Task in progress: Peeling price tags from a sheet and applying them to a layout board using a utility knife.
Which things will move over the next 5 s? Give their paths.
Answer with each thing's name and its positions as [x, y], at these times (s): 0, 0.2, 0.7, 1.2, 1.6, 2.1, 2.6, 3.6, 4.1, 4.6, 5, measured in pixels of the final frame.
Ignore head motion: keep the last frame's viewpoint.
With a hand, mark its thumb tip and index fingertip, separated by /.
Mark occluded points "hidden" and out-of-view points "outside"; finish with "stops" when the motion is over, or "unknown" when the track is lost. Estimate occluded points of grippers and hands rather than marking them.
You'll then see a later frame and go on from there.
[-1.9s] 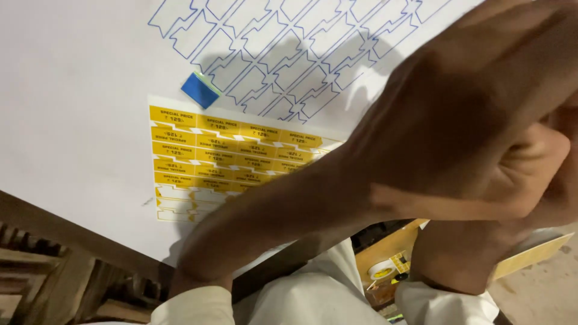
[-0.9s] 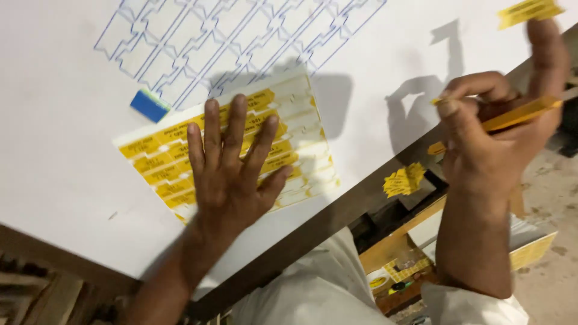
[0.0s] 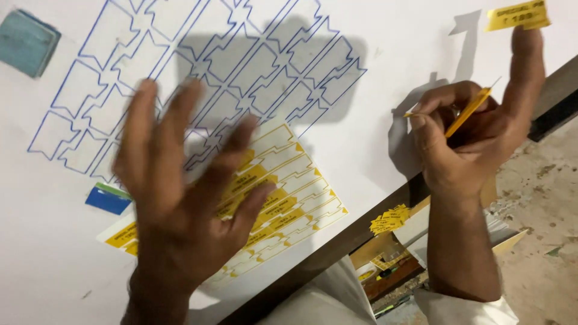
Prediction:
yellow utility knife: [465, 115] [474, 109] [483, 120] [488, 76] outside outside outside outside [464, 215] [455, 216] [428, 249]
yellow 189 price tag: [517, 16] [539, 1] [533, 20] outside hidden hidden hidden hidden [421, 204] [400, 210] [402, 219]
tiny yellow sticker cutout: [409, 115] [413, 109] [419, 114] [393, 73] [330, 10] [318, 2] outside [317, 28] [317, 28] hidden hidden
left hand: [263, 171]/[231, 114] [284, 191]/[283, 139] [284, 202]/[293, 153] [286, 200]/[292, 149] [282, 197]/[282, 145] [280, 194]/[278, 142] [278, 193]/[278, 137] [275, 208]/[273, 159] [283, 194]/[286, 150] [296, 190]/[293, 146] [297, 184]/[291, 142]
right hand: [425, 113]/[521, 56] [427, 106]/[526, 50] [430, 115]/[545, 40] [426, 65]/outside [360, 5]/outside outside outside [338, 52]/outside [433, 200]/[431, 200] [413, 205]/[428, 205] [418, 242]/[418, 222]

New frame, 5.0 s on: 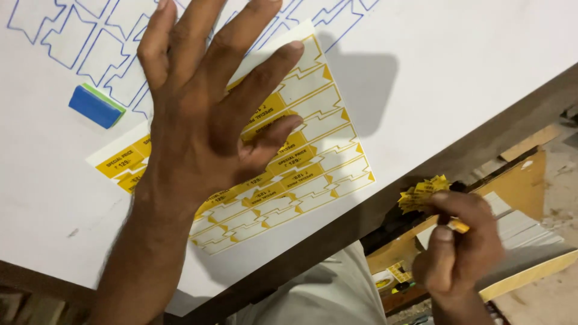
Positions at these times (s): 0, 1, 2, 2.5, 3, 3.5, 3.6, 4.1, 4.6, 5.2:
yellow price sticker sheet: [239, 144] [234, 144] [228, 143] [229, 143] [229, 142] [225, 139] [225, 140] [215, 139] [212, 141] [217, 145]
yellow utility knife: [459, 227] [347, 178] [348, 178] [333, 175] [333, 176] [345, 185] [353, 189] [330, 190] [332, 183] [345, 160]
left hand: [302, 120]/[294, 49] [297, 182]/[288, 159] [302, 177]/[284, 160] [301, 177]/[285, 159] [299, 177]/[285, 158] [293, 180]/[281, 166] [290, 179]/[278, 167] [283, 184]/[267, 150] [277, 180]/[264, 161] [271, 171]/[257, 156]
right hand: [445, 218]/[446, 195] [348, 201]/[332, 170] [356, 194]/[331, 168] [333, 190]/[320, 169] [343, 191]/[324, 174] [360, 186]/[350, 163] [341, 182]/[344, 153] [304, 178]/[306, 170] [304, 169]/[313, 158] [326, 173]/[308, 151]

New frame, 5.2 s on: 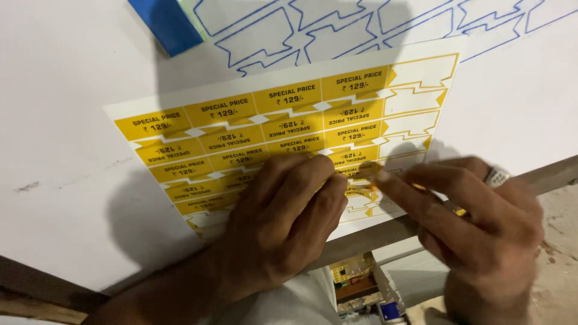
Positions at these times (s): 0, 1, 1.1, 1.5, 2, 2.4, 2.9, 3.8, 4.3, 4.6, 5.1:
yellow price sticker sheet: [294, 144] [290, 145] [288, 144] [286, 144] [287, 144] [277, 143] [281, 147] [277, 147] [277, 144] [270, 148] [264, 151]
yellow utility knife: [433, 199] [385, 170] [382, 168] [381, 168] [381, 171] [381, 166] [372, 170] [372, 169] [391, 173] [388, 174] [353, 211]
left hand: [341, 191]/[339, 172] [336, 189]/[331, 172] [338, 188]/[330, 171] [337, 188]/[329, 171] [331, 194]/[332, 178] [329, 193]/[330, 175] [329, 194]/[329, 178] [327, 187]/[323, 175] [323, 196]/[323, 180] [320, 190]/[317, 182] [317, 195]/[312, 179]
right hand: [395, 203]/[384, 173] [384, 193]/[359, 165] [378, 194]/[361, 168] [381, 192]/[356, 164] [376, 190]/[364, 171] [372, 198]/[361, 167] [368, 198]/[351, 170] [375, 206]/[348, 165] [391, 223]/[374, 179] [413, 201]/[400, 152] [368, 235]/[363, 210]

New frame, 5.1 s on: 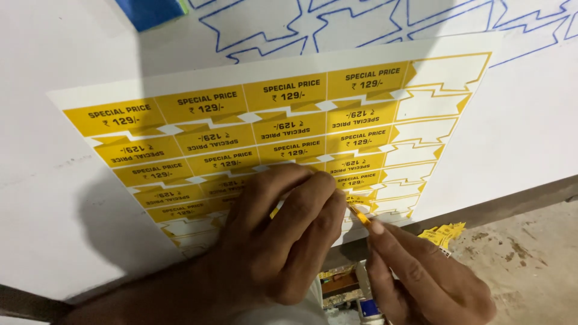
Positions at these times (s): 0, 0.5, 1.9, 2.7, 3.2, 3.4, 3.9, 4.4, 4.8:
yellow utility knife: [363, 219] [361, 214] [398, 195] [407, 181] [447, 196] [399, 227] [418, 237] [423, 222] [371, 221]
left hand: [335, 204]/[333, 187] [336, 198]/[335, 186] [339, 195]/[339, 180] [338, 193]/[341, 176] [340, 201]/[343, 188] [341, 210]/[340, 194] [336, 208]/[341, 182] [326, 206]/[328, 186] [329, 205]/[328, 180]
right hand: [376, 245]/[376, 220] [369, 250]/[371, 220] [440, 225]/[409, 189] [457, 214]/[411, 181] [449, 204]/[461, 176] [360, 218]/[382, 190] [369, 209]/[379, 202] [417, 221]/[421, 198] [395, 249]/[377, 219]

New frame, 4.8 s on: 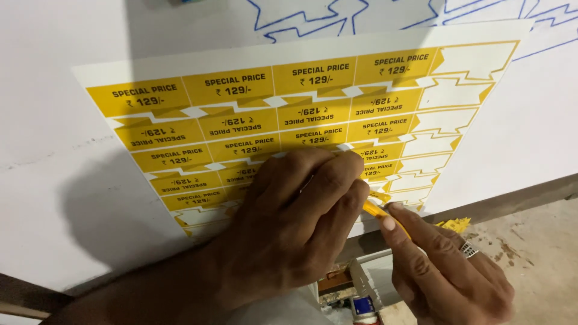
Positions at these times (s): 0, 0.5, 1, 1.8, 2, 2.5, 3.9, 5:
yellow price sticker sheet: [298, 143] [289, 137] [293, 139] [301, 149] [299, 148] [326, 148] [354, 141] [346, 142]
yellow utility knife: [384, 218] [386, 214] [398, 218] [512, 255] [461, 249] [469, 256] [394, 221] [424, 200]
left hand: [354, 200]/[356, 175] [353, 194]/[353, 175] [353, 194]/[356, 176] [355, 207]/[368, 193] [362, 208]/[368, 195] [382, 248]/[389, 237] [334, 208]/[350, 181] [400, 195]/[421, 152]
right hand: [406, 246]/[392, 216] [415, 246]/[397, 214] [427, 245]/[411, 221] [447, 225]/[512, 226] [416, 223]/[443, 212] [418, 244]/[455, 196] [395, 231]/[392, 213] [441, 209]/[445, 194]

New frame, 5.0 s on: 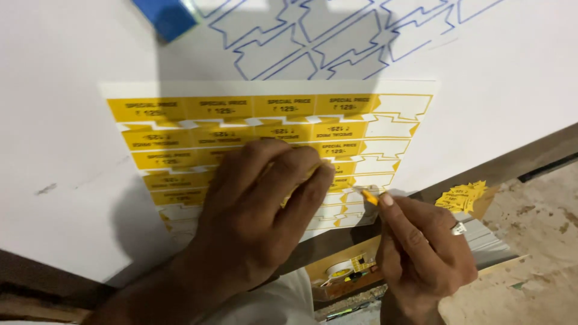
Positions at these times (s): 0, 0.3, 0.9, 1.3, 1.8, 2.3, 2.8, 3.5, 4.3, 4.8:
yellow price sticker sheet: [269, 162] [262, 160] [258, 157] [259, 155] [257, 157] [251, 157] [252, 155] [251, 160] stops
yellow utility knife: [373, 200] [370, 206] [366, 205] [363, 204] [361, 206] [358, 206] [361, 208] [367, 202] [366, 199] [362, 199]
left hand: [319, 200]/[327, 166] [328, 197]/[333, 173] [325, 201]/[327, 179] [326, 200]/[327, 178] [325, 201]/[330, 175] [321, 199]/[322, 177] [321, 194]/[320, 174] [321, 195]/[321, 185] [324, 204]/[323, 185] [323, 198]/[324, 180]
right hand: [391, 206]/[386, 193] [371, 210]/[367, 199] [367, 221]/[363, 197] [364, 221]/[358, 198] [366, 223]/[360, 206] [369, 227]/[361, 206] [367, 222]/[362, 212] [375, 217]/[370, 197] [370, 213]/[368, 194] [366, 219]/[364, 194]

